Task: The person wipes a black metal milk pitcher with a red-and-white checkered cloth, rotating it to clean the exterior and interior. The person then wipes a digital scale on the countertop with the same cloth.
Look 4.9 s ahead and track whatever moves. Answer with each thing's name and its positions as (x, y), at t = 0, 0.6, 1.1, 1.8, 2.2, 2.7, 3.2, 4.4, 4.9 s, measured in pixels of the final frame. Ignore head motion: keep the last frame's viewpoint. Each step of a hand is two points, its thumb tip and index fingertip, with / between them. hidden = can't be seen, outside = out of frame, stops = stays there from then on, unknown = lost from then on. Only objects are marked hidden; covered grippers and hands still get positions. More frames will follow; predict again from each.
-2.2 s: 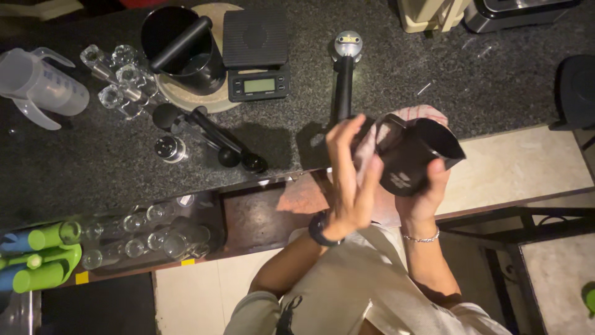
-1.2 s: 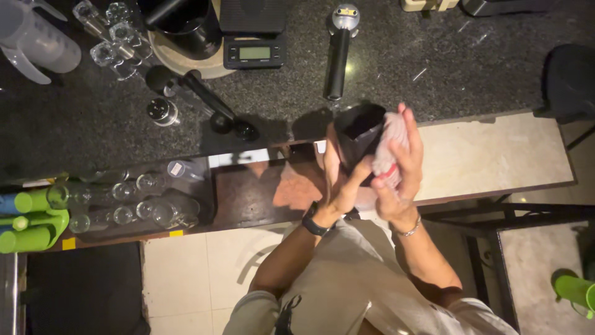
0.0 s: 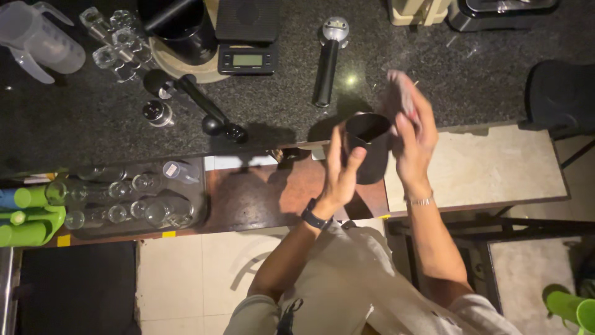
black metal milk pitcher: (368, 146) (352, 118) (422, 93) (535, 42) (558, 18) outside (527, 3) hidden hidden
red-and-white checkered cloth: (403, 98) (369, 78) (374, 96) stops
left hand: (362, 148)/(355, 118) (353, 125)/(339, 91) (428, 105)/(414, 59) (510, 64)/(509, 28) (529, 39)/outside (512, 26)/outside (504, 25)/outside (372, 63)/(362, 25) (290, 74)/(263, 51)
right hand: (397, 116)/(405, 82) (380, 86)/(388, 59) (426, 110)/(440, 84) (530, 63)/(564, 36) (545, 43)/(582, 16) (533, 24)/outside (527, 25)/outside (400, 63)/(419, 27) (320, 74)/(331, 40)

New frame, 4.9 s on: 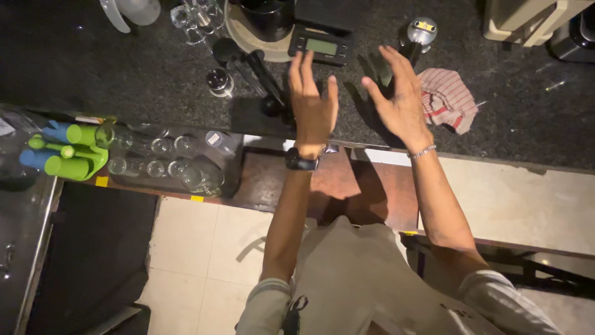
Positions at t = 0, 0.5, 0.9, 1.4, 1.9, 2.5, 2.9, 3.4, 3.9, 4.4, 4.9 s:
red-and-white checkered cloth: (447, 99) (447, 99) (447, 99) (447, 99) (432, 100) (495, 135) (471, 156) (483, 160) (478, 159) (462, 156) (449, 159)
black digital scale: (322, 26) (320, 31) (331, 31) (348, 92) (362, 133) (415, 163) (442, 177) (450, 180) (450, 182) (432, 180) (421, 179)
left hand: (333, 79)/(310, 51) (316, 52)/(287, 34) (320, 56)/(300, 45) (327, 87)/(324, 79) (339, 129)/(327, 109) (390, 159)/(380, 117) (419, 172)/(414, 132) (427, 172)/(436, 141) (429, 177)/(435, 142) (414, 175)/(418, 141) (405, 175)/(408, 139)
right hand: (365, 83)/(383, 49) (349, 28)/(350, 43) (352, 35)/(364, 30) (386, 95)/(384, 83) (418, 116)/(437, 85) (481, 146)/(510, 118) (445, 177)/(465, 150) (455, 176)/(493, 150) (446, 176)/(485, 144) (432, 174)/(458, 145) (415, 179)/(433, 149)

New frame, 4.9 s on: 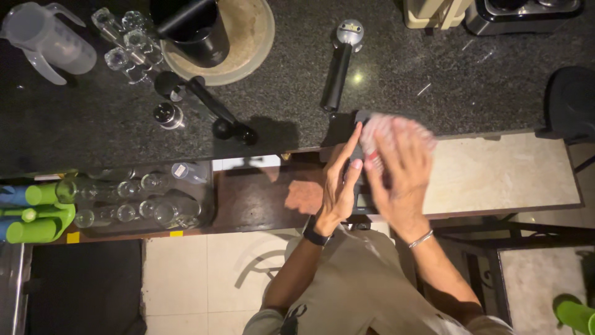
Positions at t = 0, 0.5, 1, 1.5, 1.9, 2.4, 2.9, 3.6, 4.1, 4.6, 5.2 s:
red-and-white checkered cloth: (392, 140) (381, 153) (378, 164) (386, 170) (387, 159) (385, 152) (388, 147) (398, 164) (383, 154) (377, 152) (385, 167)
black digital scale: (372, 163) (377, 165) (378, 167) (388, 172) (388, 164) (409, 173) (410, 175) (416, 174) (405, 180) (401, 182) (417, 173)
left hand: (358, 161)/(357, 128) (363, 164)/(354, 130) (365, 168)/(353, 130) (378, 173)/(371, 131) (410, 196)/(419, 156) (391, 174)/(409, 141) (393, 167)/(412, 136) (399, 170)/(408, 138) (377, 154)/(376, 116) (372, 152)/(372, 117) (386, 171)/(384, 134)
right hand: (370, 164)/(380, 133) (366, 173)/(372, 142) (424, 150)/(403, 141) (424, 157)/(400, 148) (425, 154)/(413, 150) (442, 157)/(433, 139) (445, 157)/(434, 142) (455, 158)/(441, 144) (446, 160)/(427, 151) (444, 161)/(426, 153) (459, 160)/(442, 155)

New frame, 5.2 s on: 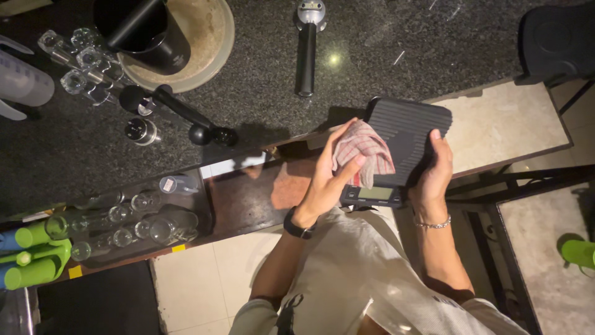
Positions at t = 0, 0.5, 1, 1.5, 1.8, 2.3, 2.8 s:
red-and-white checkered cloth: (363, 153) (359, 161) (263, 77) (263, 86) stops
black digital scale: (398, 152) (406, 145) (405, 144) (416, 143) (429, 142) (491, 120) (568, 71)
left hand: (363, 157)/(355, 119) (359, 165)/(352, 135) (272, 89)/(254, 55) (318, 103)/(286, 78) (407, 122)/(398, 96) (475, 106)/(455, 77) (543, 73)/(523, 35)
right hand: (437, 132)/(420, 129) (446, 128)/(425, 117) (450, 126)/(429, 117) (460, 123)/(440, 113) (466, 128)/(461, 109) (516, 121)/(539, 86) outside

